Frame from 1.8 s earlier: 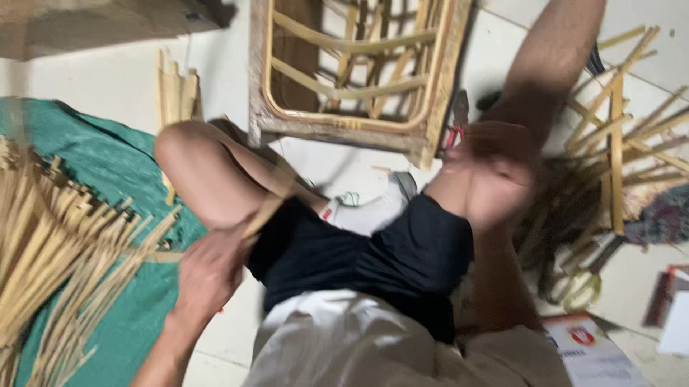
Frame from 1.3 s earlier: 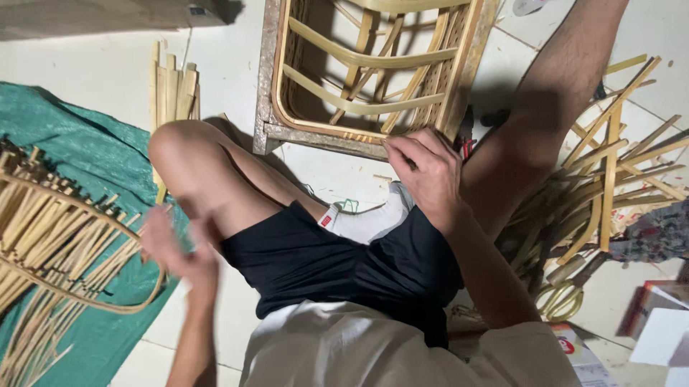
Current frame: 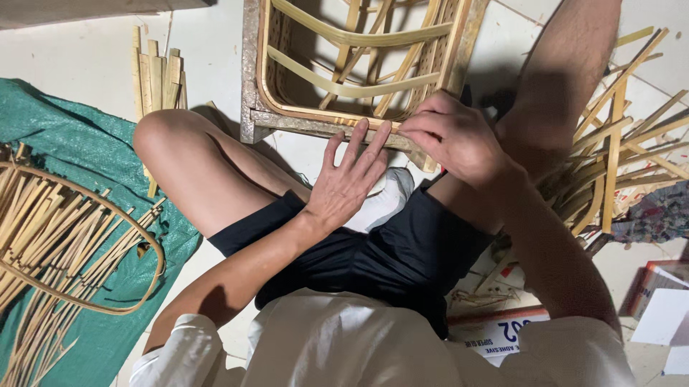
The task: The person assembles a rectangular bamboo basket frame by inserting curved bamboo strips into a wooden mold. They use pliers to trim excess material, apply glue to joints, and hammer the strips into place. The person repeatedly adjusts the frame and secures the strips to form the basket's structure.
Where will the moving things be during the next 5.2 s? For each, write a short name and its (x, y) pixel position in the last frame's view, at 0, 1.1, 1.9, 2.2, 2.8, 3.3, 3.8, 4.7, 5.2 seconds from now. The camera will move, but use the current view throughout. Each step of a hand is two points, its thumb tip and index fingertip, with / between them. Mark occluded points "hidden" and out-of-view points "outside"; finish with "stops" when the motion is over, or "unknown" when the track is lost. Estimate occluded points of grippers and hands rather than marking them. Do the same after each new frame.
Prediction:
wooden mold with basket and wide bamboo braces: (357, 56) (349, 62) (343, 38) (338, 50) (334, 60) (333, 62) (341, 57) stops
small glue bottle with red nozzle: hidden hidden hidden hidden (436, 153) (423, 151) (413, 151) (395, 145) (386, 145)
left hand: (367, 170)/(380, 150) (381, 171)/(373, 165) (398, 174)/(390, 133) (391, 167)/(389, 132) (390, 168)/(392, 137) (389, 165)/(391, 136) (391, 168)/(392, 140) (349, 160)/(344, 153) (350, 136)/(351, 150)
right hand: (408, 140)/(407, 128) (408, 126)/(410, 120) outside unknown

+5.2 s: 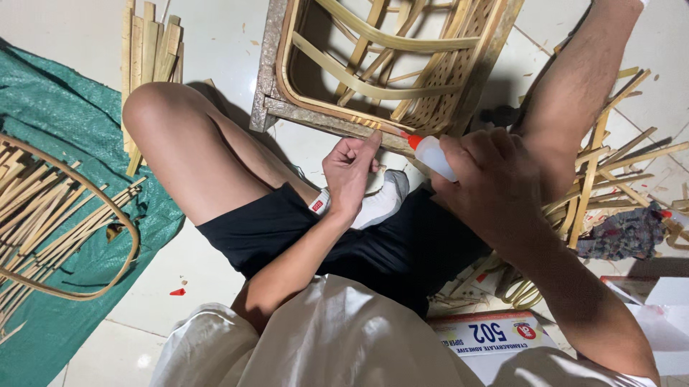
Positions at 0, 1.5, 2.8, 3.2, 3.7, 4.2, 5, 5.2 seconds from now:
wooden mold with basket and wide bamboo braces: (381, 54) (375, 60) (370, 68) (368, 68) (376, 71) (389, 72) (360, 65) (357, 64)
small glue bottle with red nozzle: (432, 154) (482, 155) (480, 160) (469, 159) (448, 164) (448, 167) (498, 142) (493, 126)
left hand: (375, 137)/(373, 152) (376, 134)/(372, 157) (402, 148)/(402, 170) (403, 150)/(404, 168) (387, 152)/(392, 169) (361, 141)/(368, 161) (383, 142)/(381, 164) (385, 142)/(383, 163)
right hand: (435, 178)/(444, 144) (489, 178)/(496, 145) (489, 177)/(493, 149) (479, 177)/(481, 148) (452, 179)/(458, 156) (447, 184)/(455, 158) (501, 159)/(506, 130) (500, 141)/(502, 115)

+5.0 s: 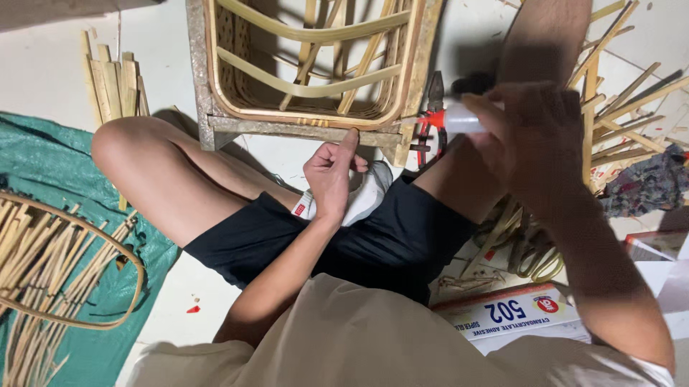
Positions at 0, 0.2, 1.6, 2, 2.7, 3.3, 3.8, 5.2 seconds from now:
wooden mold with basket and wide bamboo braces: (310, 60) (307, 60) (310, 28) (311, 22) outside outside outside outside
wooden mold with basket and wide bamboo braces: (59, 11) (59, 11) (59, 11) (59, 11) (59, 11) (59, 11) (59, 11) outside
small glue bottle with red nozzle: (461, 118) (454, 102) (417, 133) (415, 136) (427, 70) outside outside outside
left hand: (352, 135)/(354, 157) (354, 135)/(356, 156) (179, 88)/(176, 68) (176, 86)/(178, 68) (172, 82)/(180, 65) (168, 77)/(178, 61) (176, 84)/(185, 68) outside
right hand: (469, 136)/(465, 104) (465, 116)/(458, 89) (422, 136)/(412, 147) (423, 134)/(408, 145) (432, 73)/(418, 89) outside outside outside

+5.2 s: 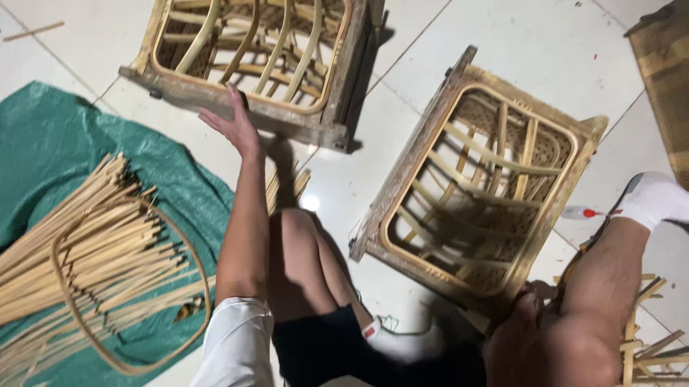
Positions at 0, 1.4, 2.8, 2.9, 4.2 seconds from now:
wooden mold with basket and wide bamboo braces: (479, 193) (388, 69) (296, 5) (317, 4) (323, 33)
wooden mold with basket and wide bamboo braces: (256, 54) outside stops
left hand: (234, 89)/(196, 105) (283, 172)/(275, 162) unknown
right hand: (625, 205)/(626, 203) (389, 193)/(392, 174) (308, 114)/(337, 76) (306, 133)/(332, 94) (506, 315)/(520, 305)

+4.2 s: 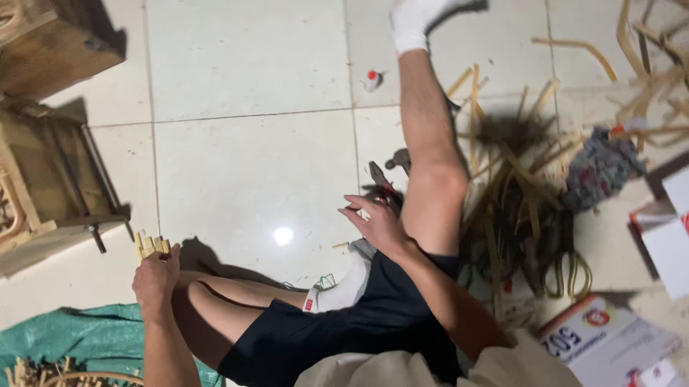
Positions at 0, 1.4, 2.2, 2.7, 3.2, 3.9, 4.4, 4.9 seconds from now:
wooden mold with basket and thin bamboo braces: hidden outside outside (220, 39) (200, 158) (222, 189) (269, 186) (267, 196)
left hand: (178, 248)/(167, 258) (163, 257)/(155, 266) (216, 125)/(185, 94) (299, 143)/(276, 141) (312, 211)/(284, 192) (214, 237)/(192, 234) (293, 248)/(287, 225) (300, 252)/(301, 232)
right hand: (342, 209)/(346, 193) outside (277, 30)/(292, 42) (304, 70)/(342, 48) (293, 128)/(324, 98) (319, 224)/(333, 186) (486, 249)/(494, 235) (433, 232)/(436, 224)

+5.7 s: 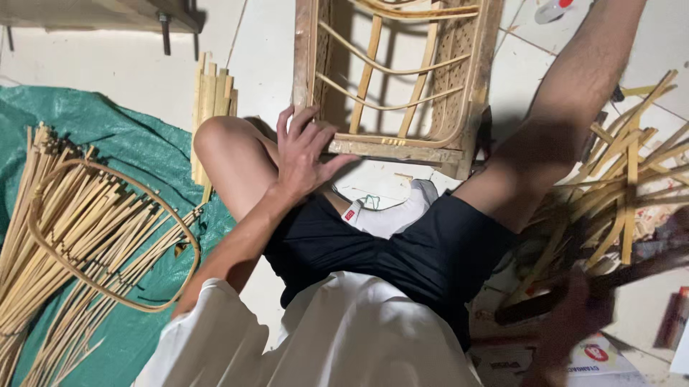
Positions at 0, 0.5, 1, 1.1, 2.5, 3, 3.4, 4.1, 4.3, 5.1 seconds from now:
wooden mold with basket and thin bamboo braces: (393, 65) (386, 74) (397, 57) (390, 58) (391, 35) (391, 48) (385, 43) (387, 57) (392, 67) (392, 60)
dark metal hammer: (603, 279) (481, 182) (473, 160) (506, 141) outside outside outside (430, 179) (466, 177) (485, 140)
left hand: (356, 157)/(334, 128) (312, 129)/(297, 98) (314, 127)/(299, 97) (314, 126)/(299, 96) (312, 17)/(306, 7) (306, 26)/(294, 15) (298, 145)/(286, 126) (339, 162)/(330, 130) (355, 168)/(349, 135) (341, 166)/(367, 146)
right hand: (589, 264)/(586, 264) (474, 215)/(476, 200) (467, 191)/(468, 179) (492, 175)/(495, 171) outside outside (311, 14)/outside (431, 216)/(434, 197) (464, 214)/(465, 201) (483, 176)/(490, 150)

